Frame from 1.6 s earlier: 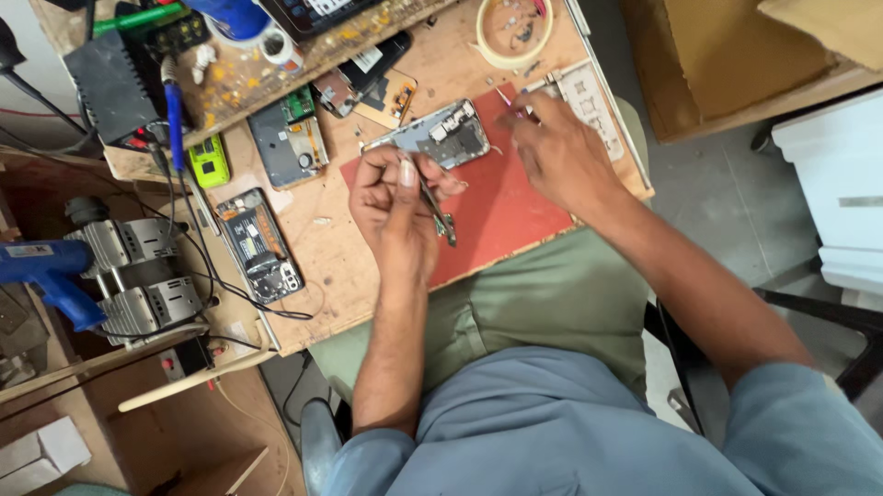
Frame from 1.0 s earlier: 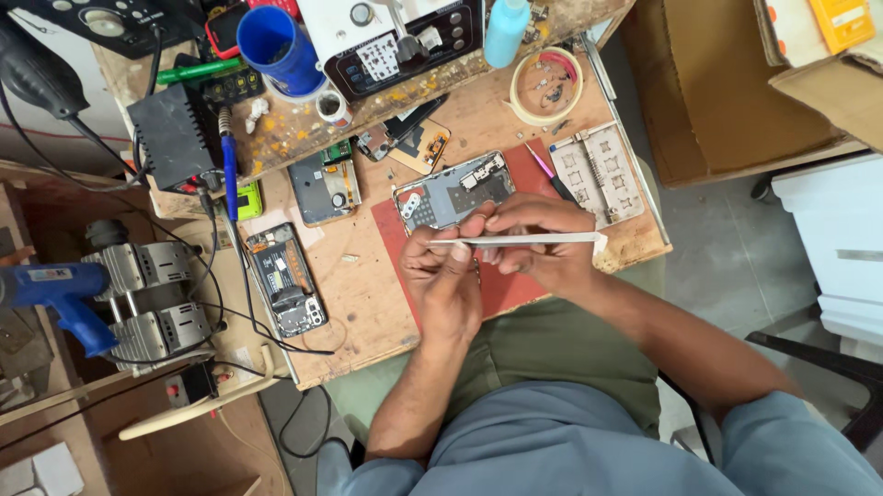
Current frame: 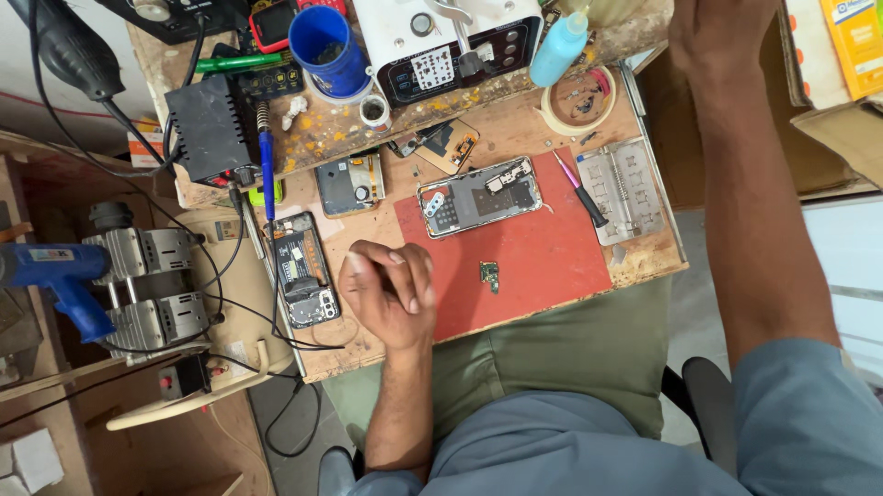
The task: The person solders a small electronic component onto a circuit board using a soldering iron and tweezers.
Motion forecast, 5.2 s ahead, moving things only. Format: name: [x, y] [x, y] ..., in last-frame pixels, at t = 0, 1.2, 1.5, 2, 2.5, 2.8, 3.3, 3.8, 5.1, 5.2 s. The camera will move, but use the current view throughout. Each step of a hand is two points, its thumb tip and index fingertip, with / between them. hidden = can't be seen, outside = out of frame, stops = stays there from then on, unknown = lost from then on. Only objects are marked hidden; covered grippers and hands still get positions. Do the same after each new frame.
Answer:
silver metal tweezers: hidden [609, 256] [596, 265] [608, 260] [591, 266] [532, 262] [494, 307] [470, 303] [486, 310] [486, 316]
blue soldering iron: [265, 152] [265, 152] [265, 166] [260, 258] outside [385, 332] [406, 328] [407, 330] [405, 341] [405, 342]
left hand: [348, 260]/[389, 267] [234, 242]/[232, 254] [266, 171]/[246, 184] [273, 290]/[267, 322] outside/[166, 491] [370, 350]/[364, 343] [395, 339]/[384, 341] [394, 343]/[385, 347] [395, 358]/[385, 361] [395, 359]/[386, 363]
right hand: outside [577, 253]/[581, 248] [565, 260]/[568, 252] [579, 254]/[581, 250] [562, 264]/[565, 260] [546, 305]/[532, 245] [492, 312]/[490, 292] [470, 315]/[462, 300] [514, 350]/[476, 296] [516, 335]/[485, 305]

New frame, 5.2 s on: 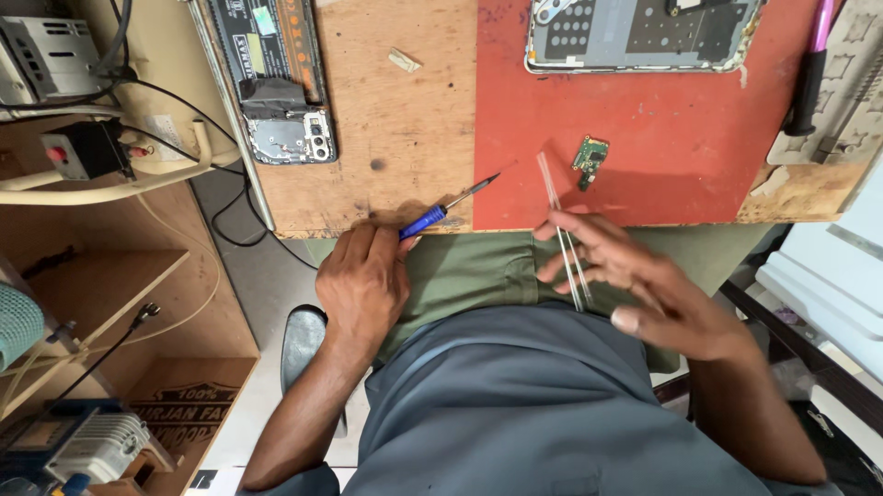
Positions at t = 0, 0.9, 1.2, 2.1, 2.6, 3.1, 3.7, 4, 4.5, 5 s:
silver metal tweezers: [564, 234] [519, 185] [509, 194] [515, 179] [525, 175] [516, 176] [504, 192] [500, 200] [504, 184] [526, 173]
right hand: [603, 278]/[567, 217] [549, 230]/[522, 181] [540, 230]/[520, 183] [548, 222]/[520, 171] [555, 224]/[520, 170] [545, 231]/[509, 178] [539, 229]/[513, 181] [544, 230]/[516, 186] [544, 233]/[514, 181] [562, 223]/[532, 176]

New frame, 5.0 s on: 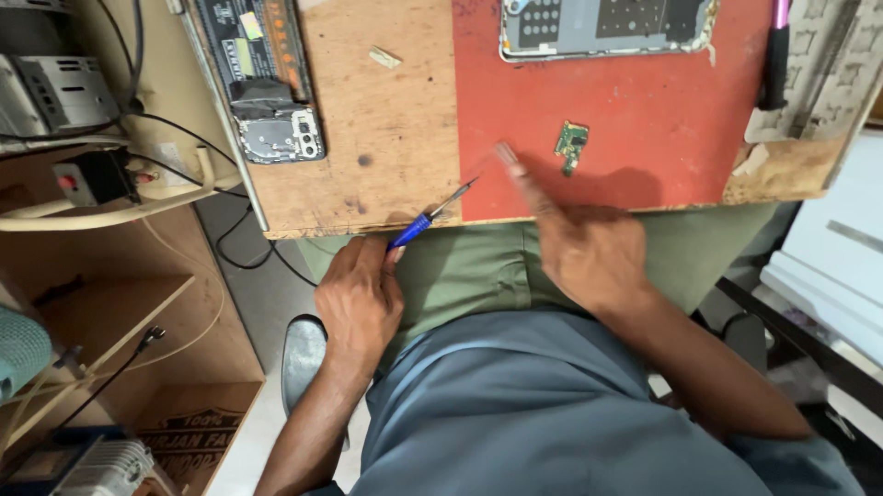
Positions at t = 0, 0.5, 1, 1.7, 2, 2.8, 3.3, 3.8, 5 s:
silver metal tweezers: [516, 168] [511, 171] [488, 191] [480, 199] [485, 192] [506, 201] [492, 181] [460, 183] [425, 222]
blue soldering iron: [413, 230] [413, 229] [413, 222] [419, 243] [418, 242] [414, 249] [401, 253] [391, 258] [388, 272]
left hand: [394, 248]/[386, 248] [392, 252]/[384, 252] [389, 240]/[381, 238] [401, 250]/[398, 280] [397, 254]/[398, 271] [397, 257]/[398, 284] [387, 261]/[387, 295] [376, 263]/[378, 299] [380, 272]/[369, 308]
right hand: [555, 216]/[521, 169] [544, 222]/[506, 178] [533, 249]/[494, 190] [539, 235]/[492, 188] [529, 226]/[482, 183] [532, 229]/[507, 176] [533, 227]/[494, 184] [504, 217]/[463, 181] [481, 237]/[432, 205]

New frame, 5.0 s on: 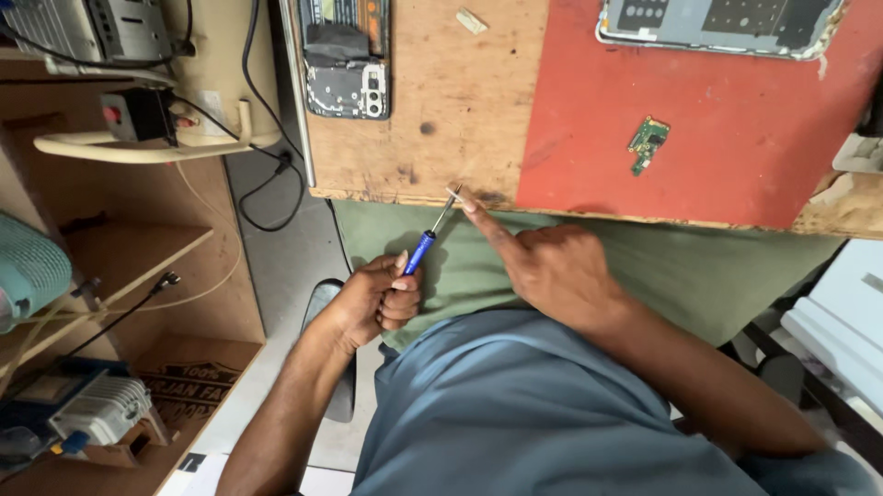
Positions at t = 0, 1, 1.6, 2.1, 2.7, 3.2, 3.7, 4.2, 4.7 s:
silver metal tweezers: [468, 204] [480, 187] [493, 169] [508, 166] [515, 179] [489, 188] [485, 198] stops
blue soldering iron: [419, 251] [416, 246] [413, 238] [412, 245] [413, 237] [412, 223] stops
left hand: [411, 250]/[396, 284] [404, 245]/[404, 281] [395, 256]/[392, 258] [397, 262]/[387, 263] [394, 259]/[396, 240] [391, 245]/[383, 240] [394, 240]/[386, 233] stops
right hand: [521, 227]/[480, 186] [525, 234]/[484, 187] [533, 222]/[503, 170] [545, 229]/[499, 180] [539, 222]/[528, 171] [523, 236]/[499, 188] [521, 227]/[498, 185] [522, 223]/[496, 182] [523, 209]/[491, 170]

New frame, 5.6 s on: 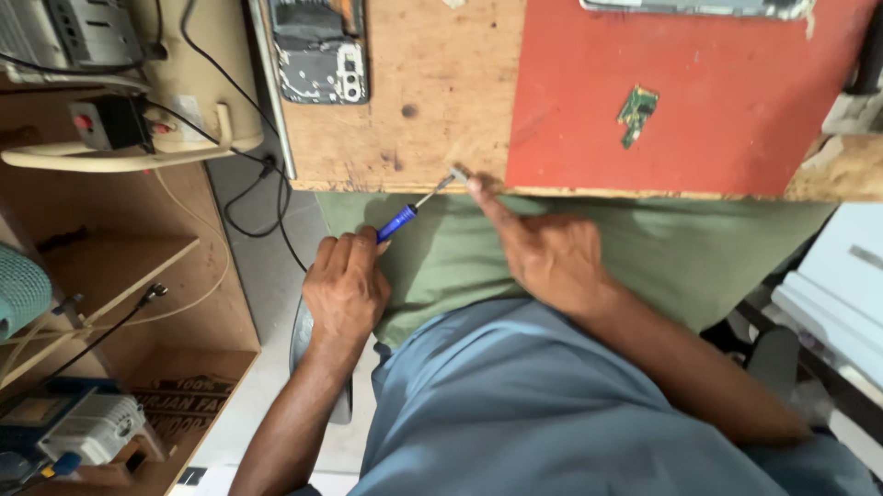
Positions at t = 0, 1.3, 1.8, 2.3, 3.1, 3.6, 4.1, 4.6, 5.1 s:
silver metal tweezers: [472, 183] [473, 167] [462, 174] [637, 190] [636, 196] [630, 194] [629, 194] [625, 196] [636, 188]
blue soldering iron: [396, 222] [391, 223] [392, 221] [338, 214] outside outside hidden hidden hidden
left hand: [375, 241]/[373, 227] [366, 250]/[370, 244] [362, 255]/[366, 241] [328, 226]/[338, 261] outside outside outside outside/[295, 445] outside
right hand: [519, 214]/[488, 169] [523, 222]/[485, 169] [516, 219]/[474, 169] [629, 216]/[637, 164] [630, 210]/[637, 175] [629, 211]/[635, 173] [625, 207]/[632, 172] [621, 209]/[628, 173] [632, 202]/[637, 160]

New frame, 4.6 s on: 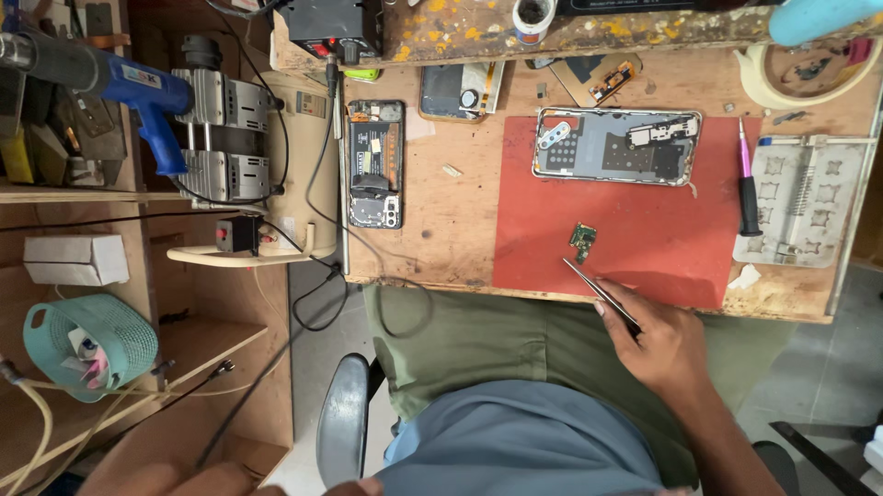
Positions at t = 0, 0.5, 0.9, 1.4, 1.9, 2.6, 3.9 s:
silver metal tweezers: [603, 295] [609, 289] [613, 289] [612, 292] [699, 285] [725, 288] [711, 271]
blue soldering iron: [357, 117] [337, 93] [355, 54] [383, 31] [397, 57] stops
left hand: [320, 486]/[341, 450] [320, 111]/[307, 135] [334, 79]/[318, 105] [363, 58]/[344, 76] [217, 130]/[259, 154] [570, 267]/[564, 226] [594, 269]/[587, 215]
right hand: [601, 305]/[602, 277] [608, 300]/[606, 268] [612, 300]/[612, 269] [614, 305]/[611, 272] [686, 301]/[674, 293] [699, 277]/[696, 267] [685, 267]/[693, 252]

